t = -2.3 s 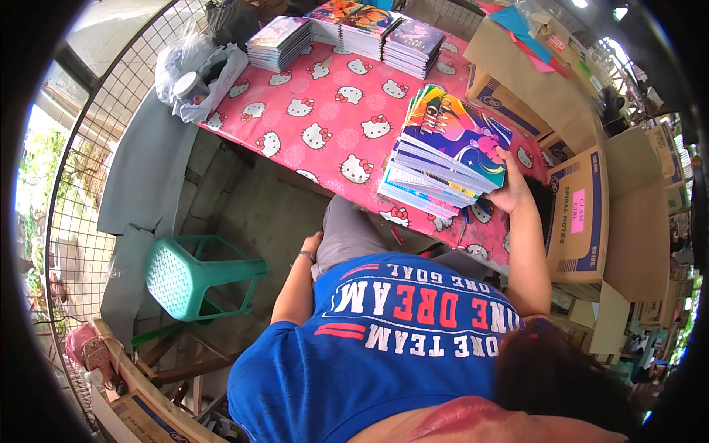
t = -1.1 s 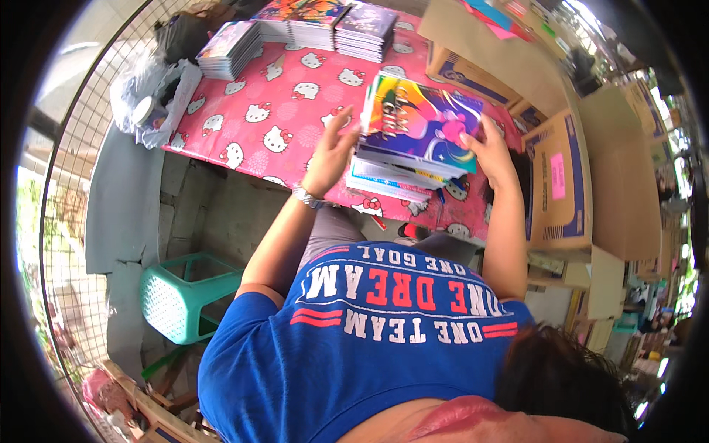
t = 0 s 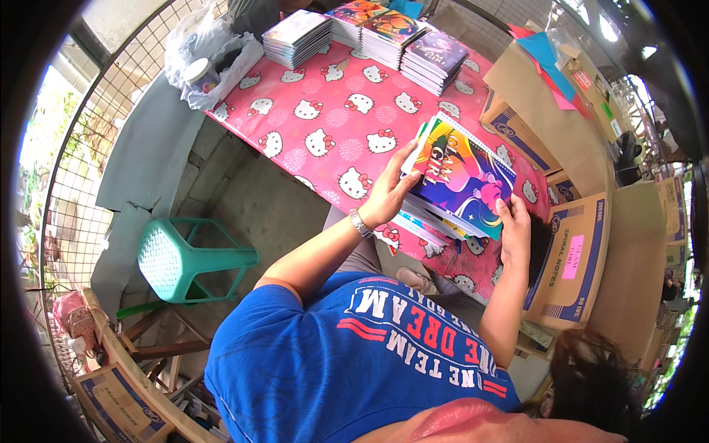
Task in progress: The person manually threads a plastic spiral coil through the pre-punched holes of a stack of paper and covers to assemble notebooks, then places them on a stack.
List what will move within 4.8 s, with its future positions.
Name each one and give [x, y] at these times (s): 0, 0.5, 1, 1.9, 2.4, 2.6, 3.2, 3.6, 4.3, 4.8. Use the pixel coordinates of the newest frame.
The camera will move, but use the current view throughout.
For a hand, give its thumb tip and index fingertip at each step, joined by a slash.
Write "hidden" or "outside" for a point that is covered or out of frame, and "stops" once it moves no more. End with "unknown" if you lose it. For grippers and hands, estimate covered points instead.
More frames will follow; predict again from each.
stack of bound notebooks with blue-haired girl cover: [297, 38] [297, 38] [297, 38] [297, 38] [295, 49] [310, 68] [424, 100] [425, 99] [431, 96] [460, 93]
left hand: [417, 175]/[414, 144] [411, 179]/[409, 146] [295, 79]/[300, 81] [257, 35]/[270, 46] [274, 55]/[278, 60] [285, 79]/[292, 82] [410, 98]/[415, 102] [405, 94]/[411, 101] [426, 89]/[421, 88] [404, 107]/[405, 96]
right hand: [499, 199]/[500, 192] [495, 203]/[499, 201] [502, 211]/[513, 191] [332, 27]/[342, 40] [312, 47]/[308, 65] [323, 84]/[328, 102] [443, 123]/[443, 137] [455, 97]/[437, 127] [474, 111]/[474, 112] [498, 202]/[498, 203]

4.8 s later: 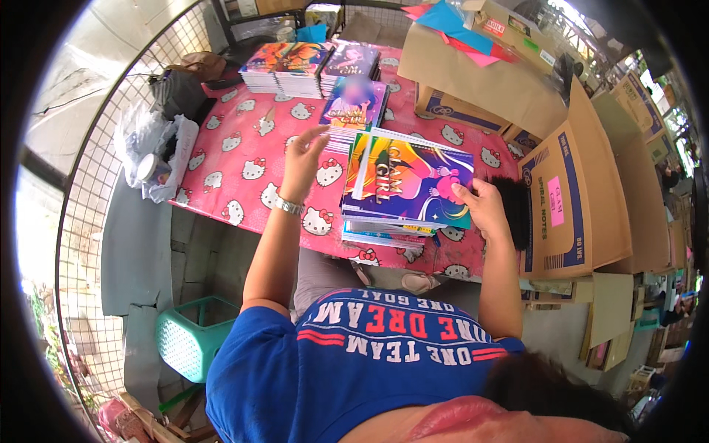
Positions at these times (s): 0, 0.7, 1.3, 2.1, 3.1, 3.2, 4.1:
rainbow Glam Girl notebook: [415, 181] [415, 145] [418, 156] [421, 139] [429, 136] [431, 137] [432, 152]
black plastic spiral coil: hidden hidden [495, 201] [504, 160] [504, 159] [504, 160] [524, 168]
left hand: [329, 138]/[328, 126] [373, 134]/[363, 122] [447, 176]/[458, 167] [456, 135]/[459, 123] [461, 125]/[461, 115] [462, 126]/[463, 117] [498, 161]/[492, 156]
right hand: [454, 187]/[456, 187] [430, 171]/[438, 156] [496, 181]/[502, 180] [511, 167]/[502, 158] [510, 147]/[502, 131] [516, 151]/[504, 131] [535, 161]/[522, 146]

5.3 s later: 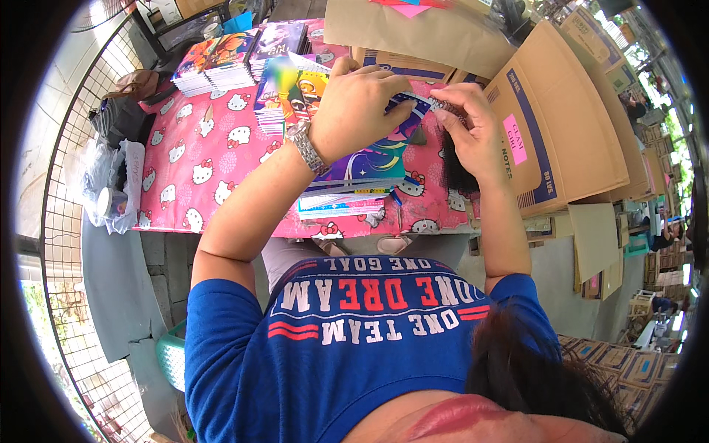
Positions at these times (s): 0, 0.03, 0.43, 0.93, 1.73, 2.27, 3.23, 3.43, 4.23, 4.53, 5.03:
rainbow Glam Girl notebook: [354, 105] [355, 105] [355, 109] [354, 110] [354, 110] [358, 112] [345, 122] [384, 107] [355, 115] [358, 110] [365, 113]
black plastic spiral coil: [452, 113] [452, 113] [454, 118] [453, 124] [448, 124] [460, 125] [452, 137] [484, 145] [464, 155] [477, 174] [489, 169]
olive green rubber pad: [417, 135] [417, 135] [417, 135] [417, 135] [417, 135] hidden hidden hidden hidden [421, 129] [462, 111]
left hand: [409, 105]/[401, 93] [409, 105]/[401, 93] [411, 116]/[399, 102] [405, 121]/[396, 107] [409, 119]/[400, 104] [413, 122]/[413, 104] [404, 127]/[405, 109] [425, 125]/[425, 110] [411, 134]/[409, 117] [389, 130]/[371, 104] [404, 138]/[383, 110]
right hand: [437, 114]/[435, 95] [437, 114]/[435, 95] [439, 121]/[433, 101] [434, 130]/[427, 104] [440, 133]/[432, 111] [440, 125]/[436, 104] [430, 90]/[411, 83] [411, 114]/[417, 103] [401, 136]/[414, 126] [405, 134]/[416, 119] [467, 114]/[418, 113]

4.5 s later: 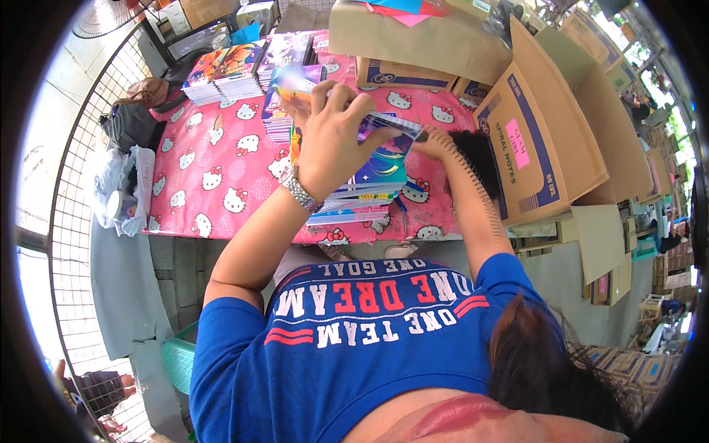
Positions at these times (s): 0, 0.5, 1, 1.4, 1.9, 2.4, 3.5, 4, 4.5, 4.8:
rainbow Glam Girl notebook: [354, 120] [341, 130] [321, 127] [315, 125] [318, 133] [325, 137] [329, 140] [335, 144] [308, 116] [323, 111]
black plastic spiral coil: [471, 175] [457, 175] [416, 174] [398, 166] [366, 139] [337, 137] [321, 126] [303, 131] [304, 84] [320, 79]
olive green rubber pad: [421, 137] [442, 117] [419, 116] [413, 112] [390, 100] [382, 98] [362, 93] [363, 91] [408, 147] [411, 151]
left hand: [384, 136]/[366, 113] [398, 144]/[377, 118] [393, 139]/[380, 111] [395, 137]/[379, 107] [372, 125]/[353, 97] [380, 126]/[359, 94] [359, 112]/[348, 94] [365, 110]/[348, 92] [333, 94]/[329, 86] [332, 94]/[329, 90]
right hand: [406, 143]/[416, 128] [453, 115]/[410, 118] [435, 106]/[401, 114] [440, 95]/[396, 107] [398, 88]/[382, 102] [414, 74]/[383, 88] [376, 78]/[363, 92] [395, 61]/[365, 83] [402, 151]/[424, 131] [400, 198]/[409, 179]

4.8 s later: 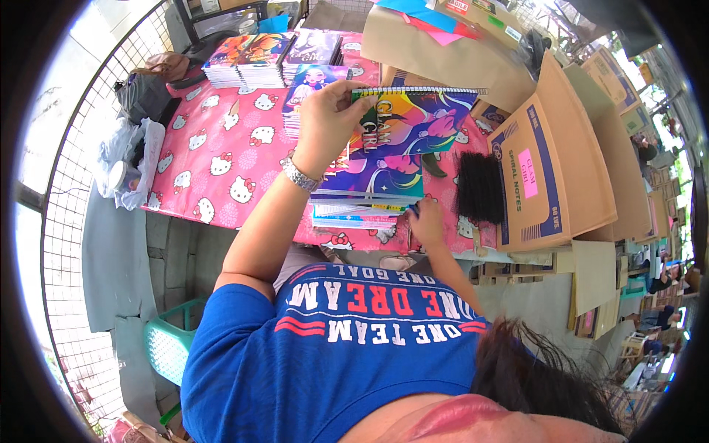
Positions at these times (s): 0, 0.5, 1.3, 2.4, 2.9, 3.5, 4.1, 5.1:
rainbow Glam Girl notebook: [412, 122] [421, 135] [234, 174] [246, 186] stops
rainbow Glam Girl notebook: [371, 171] [371, 171] [371, 171] [377, 140] [373, 138] [367, 141] [375, 139] [379, 141]
black plastic spiral coil: [420, 90] [430, 102] [216, 172] [223, 185] stops
black plastic spiral coil: hidden hidden hidden [483, 149] [464, 153] [456, 160] [458, 163] [478, 174]
blue-handled cutting pliers: [413, 209] [411, 158] [415, 210] [415, 220] stops
left hand: [371, 97]/[368, 93] [374, 123]/[375, 111] [214, 199]/[212, 195] [384, 108]/[385, 99] [408, 145]/[401, 129] [409, 157]/[399, 138] [420, 152]/[416, 136] [428, 166]/[427, 151]
right hand: [410, 210]/[421, 193] [395, 170]/[413, 130] [414, 212]/[422, 197] [483, 144]/[482, 135] [455, 152]/[449, 138] [451, 159]/[434, 141] [442, 163]/[438, 146] [421, 149]/[436, 150]

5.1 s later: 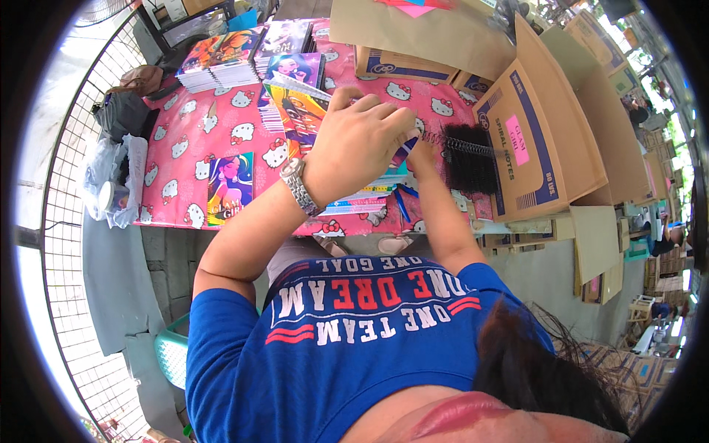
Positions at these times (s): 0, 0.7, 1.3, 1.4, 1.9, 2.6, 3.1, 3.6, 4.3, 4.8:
rainbow Glam Girl notebook: [343, 124] [379, 107] [361, 112] [364, 114] [315, 157] [331, 133] [338, 122] [345, 118] [359, 105] [363, 98]
black plastic spiral coil: [460, 145] [485, 172] [462, 133] [454, 154] [427, 176] [454, 170] [455, 165] [448, 166] [464, 190] [460, 164]
olive green rubber pad: hidden [204, 128] [267, 87] [284, 88] [351, 100] [407, 116] [413, 159] [408, 179] [453, 115] [423, 112]
left hand: [404, 143]/[402, 127] [415, 135]/[393, 102] [401, 135]/[376, 103] [403, 151]/[375, 122] [348, 171]/[318, 153] [376, 154]/[354, 127] [386, 146]/[361, 120] [384, 141]/[368, 110] [391, 141]/[381, 109] [392, 133]/[385, 105]
right hand: [404, 126]/[419, 125] [440, 94]/[413, 78] [434, 102]/[417, 99] [423, 105]/[410, 103] [376, 87]/[382, 82] [397, 130]/[398, 122] [422, 170]/[415, 162] [403, 190]/[413, 158] [471, 109]/[429, 85] [471, 111]/[424, 87]

